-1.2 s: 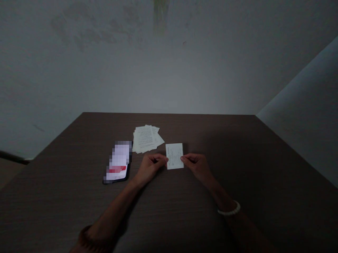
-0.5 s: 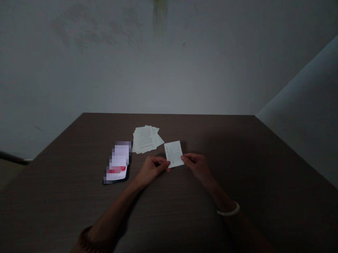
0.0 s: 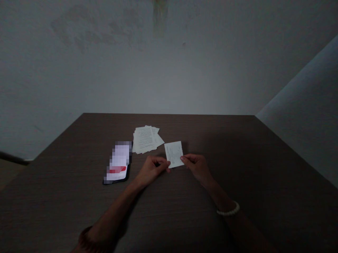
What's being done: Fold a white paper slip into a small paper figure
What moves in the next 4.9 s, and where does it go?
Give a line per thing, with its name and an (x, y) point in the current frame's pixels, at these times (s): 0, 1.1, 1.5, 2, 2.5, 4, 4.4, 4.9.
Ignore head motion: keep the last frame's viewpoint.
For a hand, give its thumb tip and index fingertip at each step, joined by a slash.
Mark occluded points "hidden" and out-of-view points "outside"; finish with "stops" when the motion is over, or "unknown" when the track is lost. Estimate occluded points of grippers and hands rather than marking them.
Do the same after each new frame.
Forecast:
white printed paper slip: (174, 155) (175, 157) (177, 169) (176, 172) stops
left hand: (171, 163)/(169, 172) (169, 166)/(174, 164) (170, 162)/(169, 166) (170, 161)/(170, 163) (169, 161)/(170, 164) stops

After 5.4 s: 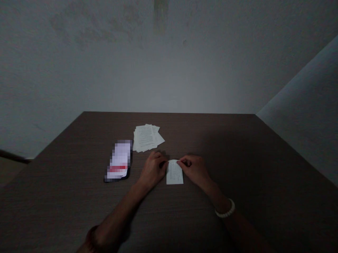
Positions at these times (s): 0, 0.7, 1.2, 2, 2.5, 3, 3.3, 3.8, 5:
left hand: (166, 162)/(169, 164) (171, 170)/(171, 164) (171, 180)/(170, 163) (172, 180)/(173, 164) (172, 177)/(174, 165) (172, 179)/(174, 165) (172, 178)/(174, 165) (173, 184)/(173, 165) (172, 175)/(174, 165)
right hand: (178, 162)/(179, 163) (178, 163)/(179, 160) (178, 163)/(178, 164) (178, 162)/(178, 164) (182, 165)/(178, 166) (185, 184)/(180, 172) (187, 183)/(179, 173) (182, 178)/(181, 174) (181, 167)/(180, 163)

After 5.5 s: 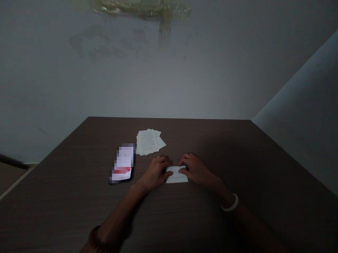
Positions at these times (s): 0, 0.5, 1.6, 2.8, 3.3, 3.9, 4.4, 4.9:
left hand: (172, 174)/(173, 167) (171, 171)/(172, 168) (169, 171)/(173, 171) (168, 177)/(167, 172) (168, 183)/(167, 171) (170, 178)/(166, 174) stops
right hand: (180, 171)/(180, 167) (180, 170)/(179, 167) (176, 168)/(177, 167) (178, 170)/(173, 168) (173, 165)/(175, 167) (171, 165)/(176, 166) (182, 163)/(184, 166) (190, 162)/(190, 164)

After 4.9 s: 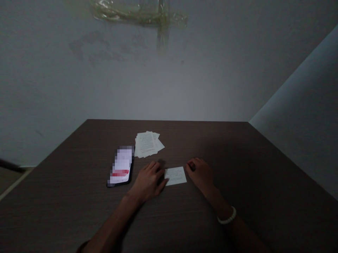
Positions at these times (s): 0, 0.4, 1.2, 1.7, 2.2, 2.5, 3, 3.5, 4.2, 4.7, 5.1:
white printed paper slip: (175, 176) (173, 176) (173, 178) (171, 177) (170, 177) (171, 178) (172, 178) (172, 178) (171, 178) (169, 176) (168, 178)
left hand: (168, 179)/(165, 175) (164, 176)/(167, 170) (169, 170)/(167, 169) (163, 167)/(163, 167) (158, 166)/(161, 167) (167, 176)/(165, 167) (168, 177)/(163, 172) (168, 176)/(168, 167) (168, 171)/(168, 175) (166, 169)/(167, 171) (164, 172)/(166, 174)
right hand: (189, 164)/(188, 167) (181, 172)/(177, 170) (177, 173)/(175, 173) (177, 173)/(175, 172) (177, 173)/(175, 171) (178, 173)/(175, 171) (178, 172)/(175, 170) (174, 172)/(174, 172) (177, 170)/(175, 172) (176, 170)/(175, 172) (172, 172)/(171, 175)

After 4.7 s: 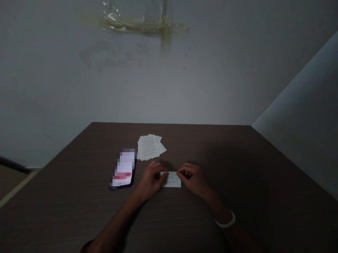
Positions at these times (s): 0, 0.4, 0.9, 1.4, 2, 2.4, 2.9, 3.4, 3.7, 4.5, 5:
white printed paper slip: (171, 179) (170, 182) (174, 171) (170, 167) (173, 172) (172, 171) (173, 173) (173, 175) (173, 176) (174, 169) (174, 172)
left hand: (168, 173)/(169, 175) (166, 175)/(167, 178) (156, 167)/(159, 169) (164, 168)/(165, 167) (167, 171)/(167, 170) (165, 170)/(164, 172) (166, 171)/(166, 173) (166, 171)/(169, 172) (166, 171)/(170, 173) (162, 175)/(168, 164) (168, 179)/(171, 180)
right hand: (178, 173)/(177, 176) (174, 175)/(173, 178) (183, 168)/(181, 170) (180, 168)/(178, 170) (179, 170)/(178, 170) (179, 170)/(179, 169) (179, 170)/(179, 170) (179, 170)/(180, 170) (180, 172)/(178, 170) (180, 168)/(182, 166) (183, 174)/(179, 173)

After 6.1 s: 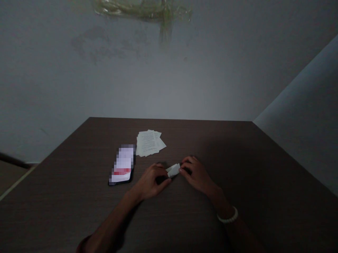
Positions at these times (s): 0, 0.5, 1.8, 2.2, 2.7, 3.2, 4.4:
white printed paper slip: (173, 170) (174, 171) (172, 174) (173, 174) (175, 180) stops
left hand: (171, 181)/(170, 181) (172, 174)/(170, 170) (172, 179)/(173, 173) (174, 181)/(173, 179) (173, 179)/(174, 169) (173, 180)/(173, 173) (174, 173)/(171, 179)
right hand: (181, 169)/(180, 171) (182, 171)/(182, 173) (179, 173)/(180, 172) (179, 172)/(180, 171) (178, 172)/(179, 172) (177, 177)/(178, 174) (175, 171)/(177, 172)

